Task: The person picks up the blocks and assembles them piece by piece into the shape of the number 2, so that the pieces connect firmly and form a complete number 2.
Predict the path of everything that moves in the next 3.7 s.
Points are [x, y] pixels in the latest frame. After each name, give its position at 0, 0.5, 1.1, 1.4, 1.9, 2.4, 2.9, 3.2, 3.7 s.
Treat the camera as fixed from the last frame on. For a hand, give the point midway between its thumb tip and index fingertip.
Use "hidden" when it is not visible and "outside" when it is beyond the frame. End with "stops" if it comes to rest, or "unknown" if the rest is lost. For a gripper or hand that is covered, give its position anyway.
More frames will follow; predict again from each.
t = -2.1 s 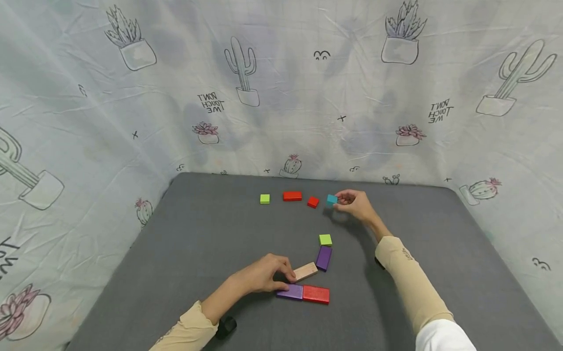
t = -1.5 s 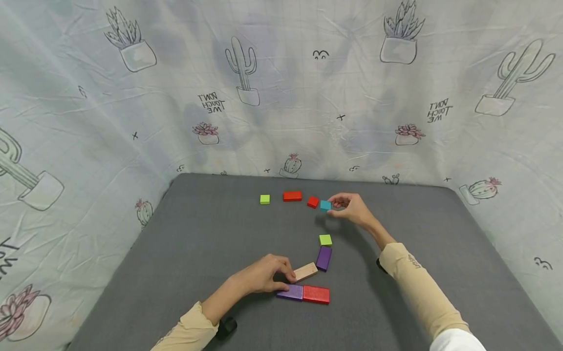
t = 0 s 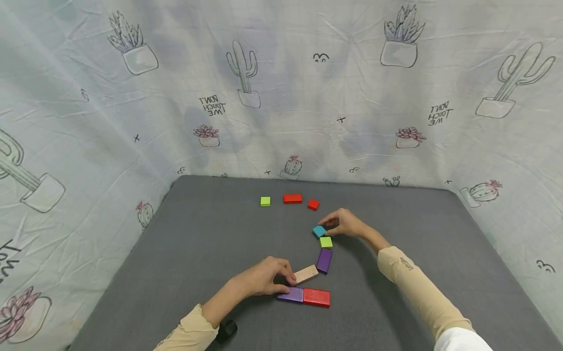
right hand: [320, 232] [319, 233] [321, 218] [319, 204] [312, 203] [306, 207] [314, 206] [314, 210] [307, 215]

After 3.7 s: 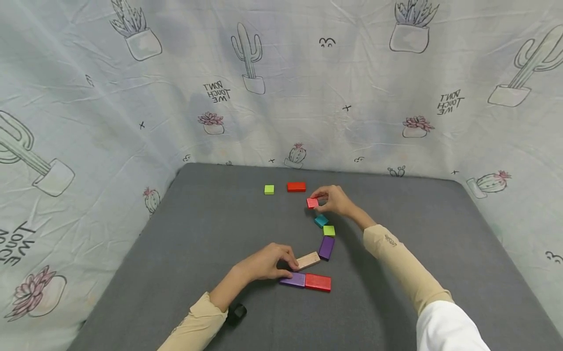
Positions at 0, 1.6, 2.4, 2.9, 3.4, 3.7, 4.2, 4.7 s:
small red square block: [312, 203] [309, 214] stops
right hand: [311, 205] [307, 217] [309, 214] [306, 190] [297, 182] [294, 187] [296, 189] [295, 192]

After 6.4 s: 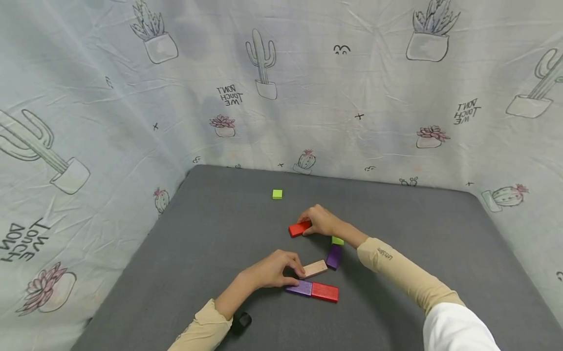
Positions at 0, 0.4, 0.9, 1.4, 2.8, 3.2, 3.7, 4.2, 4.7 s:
right hand: [297, 231] [300, 232] [303, 230] [303, 227] [292, 181] [286, 181] [279, 194] [275, 195] [278, 191]

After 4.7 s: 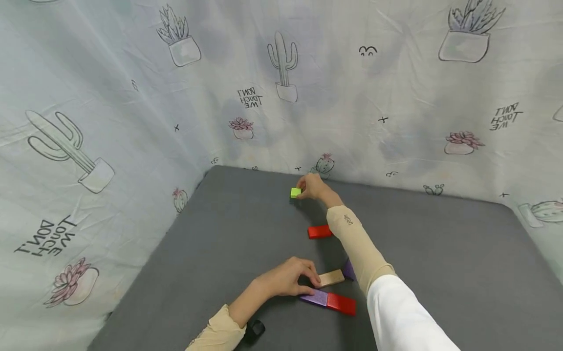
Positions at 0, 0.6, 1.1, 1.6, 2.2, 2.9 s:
lime green square block: [296, 193] [299, 194] [296, 216] [299, 231] [303, 237] hidden
right hand: [295, 195] [298, 196] [294, 218] [297, 232] [301, 238] unknown

